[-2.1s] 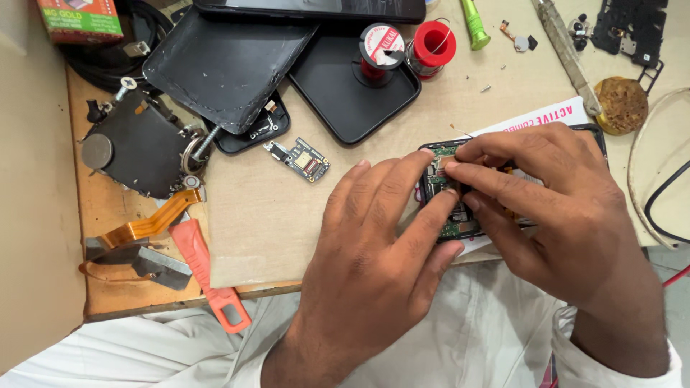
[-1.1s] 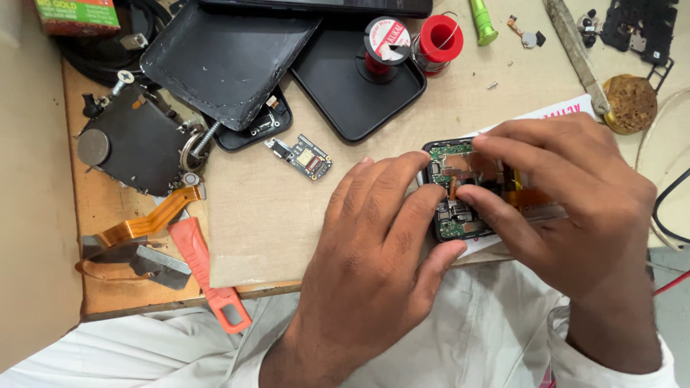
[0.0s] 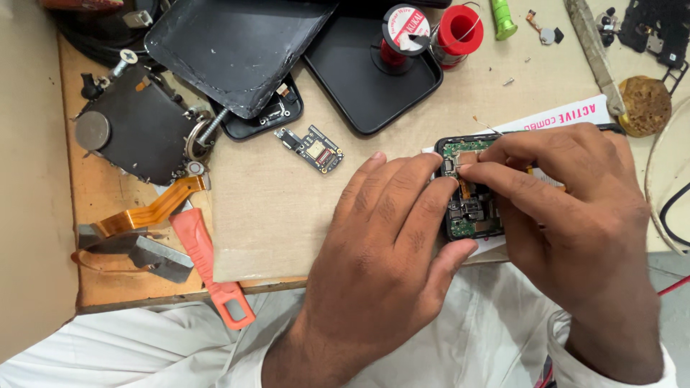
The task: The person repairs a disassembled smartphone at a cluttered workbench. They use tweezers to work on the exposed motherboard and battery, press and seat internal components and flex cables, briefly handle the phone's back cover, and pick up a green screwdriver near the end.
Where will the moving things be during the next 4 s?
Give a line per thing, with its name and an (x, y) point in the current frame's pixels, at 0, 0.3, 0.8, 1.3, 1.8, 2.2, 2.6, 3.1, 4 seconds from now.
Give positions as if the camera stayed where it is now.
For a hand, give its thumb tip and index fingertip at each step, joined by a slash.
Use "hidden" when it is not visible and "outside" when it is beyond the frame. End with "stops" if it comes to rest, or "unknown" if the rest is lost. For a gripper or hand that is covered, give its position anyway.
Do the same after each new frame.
left hand: (473, 255)/(447, 177) (470, 254)/(447, 177) (473, 251)/(466, 188) (466, 249)/(457, 189) (475, 241)/(467, 187) (475, 246)/(468, 177) (474, 201)/(476, 177) (475, 198)/(479, 177) (456, 215)/(465, 180)
right hand: (487, 189)/(472, 165) (504, 194)/(463, 164) (523, 197)/(502, 170) (521, 188)/(516, 171) (496, 220)/(494, 198) (504, 209)/(498, 198) (506, 205)/(502, 199) (501, 211)/(497, 202) (467, 245)/(456, 220)

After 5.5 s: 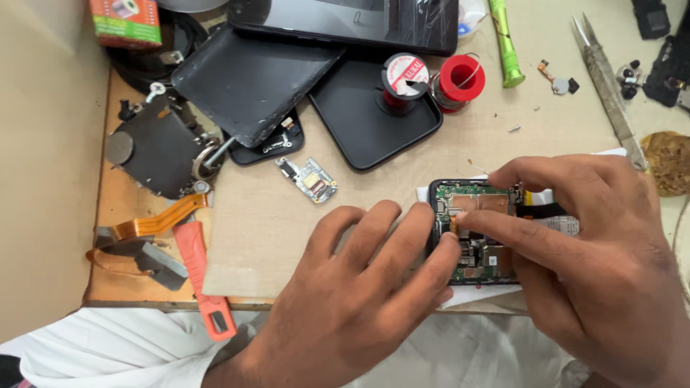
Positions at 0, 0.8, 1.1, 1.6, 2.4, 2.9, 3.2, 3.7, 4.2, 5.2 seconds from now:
square rear camera module: (630, 75) (630, 75) (630, 75) (630, 75) (629, 77) (628, 78) (624, 80) (623, 84) (645, 66) (559, 192)
left hand: (442, 296)/(446, 240) (440, 298)/(442, 243) (435, 295)/(439, 246) (442, 302)/(439, 238) stops
right hand: (516, 248)/(470, 216) (502, 249)/(467, 222) (498, 242)/(470, 216) (498, 245)/(474, 217) (569, 93)/(569, 64) (639, 96)/(638, 65) (634, 100)/(629, 66) (632, 85)/(634, 64) (650, 88)/(645, 60) (587, 193)/(568, 168)

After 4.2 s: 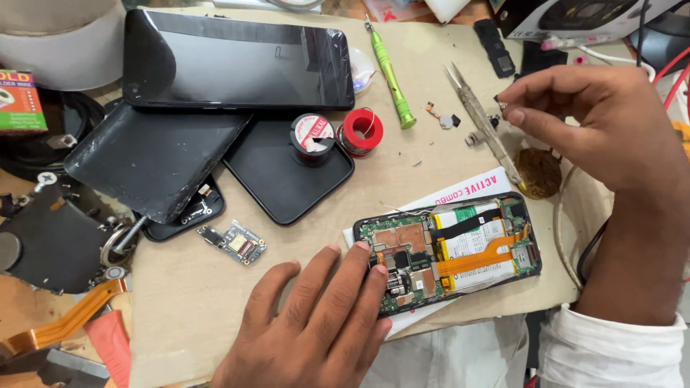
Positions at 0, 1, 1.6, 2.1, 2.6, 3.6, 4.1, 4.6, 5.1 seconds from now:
square rear camera module: (503, 107) (458, 224) (388, 273) (388, 278) (389, 277) (393, 267) (387, 268) (381, 271) (381, 271)
right hand: (515, 117)/(507, 95) (485, 212)/(467, 194) (426, 261)/(414, 232) (427, 281)/(411, 248) (425, 284)/(409, 250) (432, 261)/(428, 243) (426, 270)/(417, 246) (417, 276)/(411, 246) (424, 275)/(408, 245)

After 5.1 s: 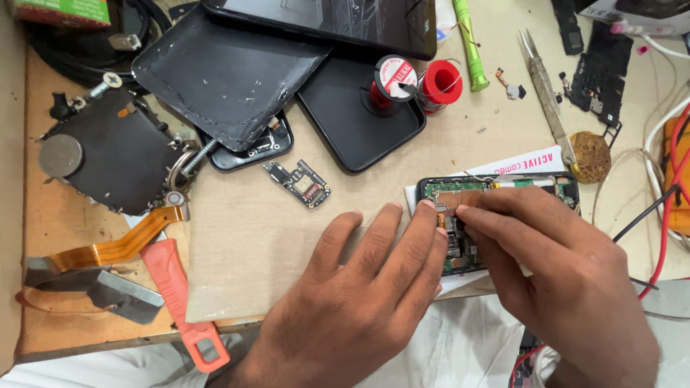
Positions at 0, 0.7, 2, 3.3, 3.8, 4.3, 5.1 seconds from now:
left hand: (423, 281)/(427, 235) (426, 287)/(428, 231) (467, 299)/(455, 214) (449, 287)/(431, 214) (447, 285)/(430, 212) (450, 288)/(431, 213) (449, 286)/(437, 228)
right hand: (476, 238)/(468, 206) (498, 237)/(479, 211) (565, 111)/(566, 93) (460, 244)/(464, 211) (476, 248)/(453, 212) (516, 227)/(487, 197) (546, 249)/(538, 215)

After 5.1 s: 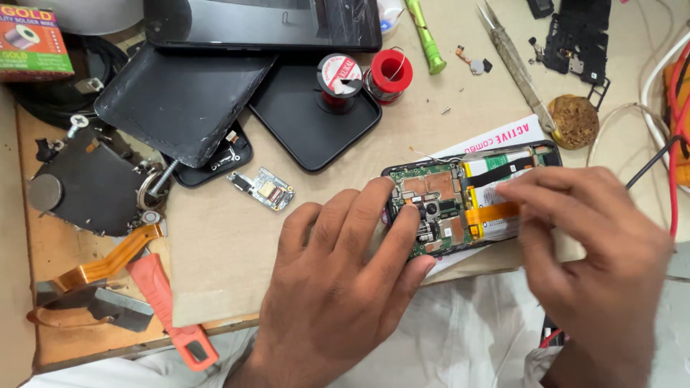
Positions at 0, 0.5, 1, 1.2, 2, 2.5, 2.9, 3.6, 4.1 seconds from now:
tiny black camera module: (538, 54) (538, 54) (538, 54) (537, 56) (552, 51) (445, 206) (446, 206) (444, 202) (445, 209)
right hand: (530, 217)/(513, 184) (466, 237)/(433, 194) (595, 61)/(585, 32) (558, 63)/(551, 40) (561, 46)/(561, 36) (457, 218)/(447, 203) (460, 223)/(458, 197) (457, 221)/(455, 191) (451, 220)/(454, 194)

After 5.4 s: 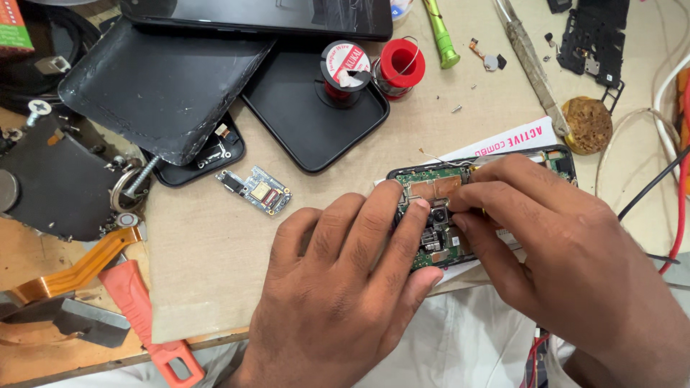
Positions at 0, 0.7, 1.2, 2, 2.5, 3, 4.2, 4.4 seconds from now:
right hand: (462, 225)/(464, 204) (523, 272)/(497, 236) (498, 285)/(453, 227) (499, 258)/(465, 218) (506, 253)/(472, 210) (501, 230)/(484, 198) (497, 224)/(485, 190) (497, 235)/(485, 206)

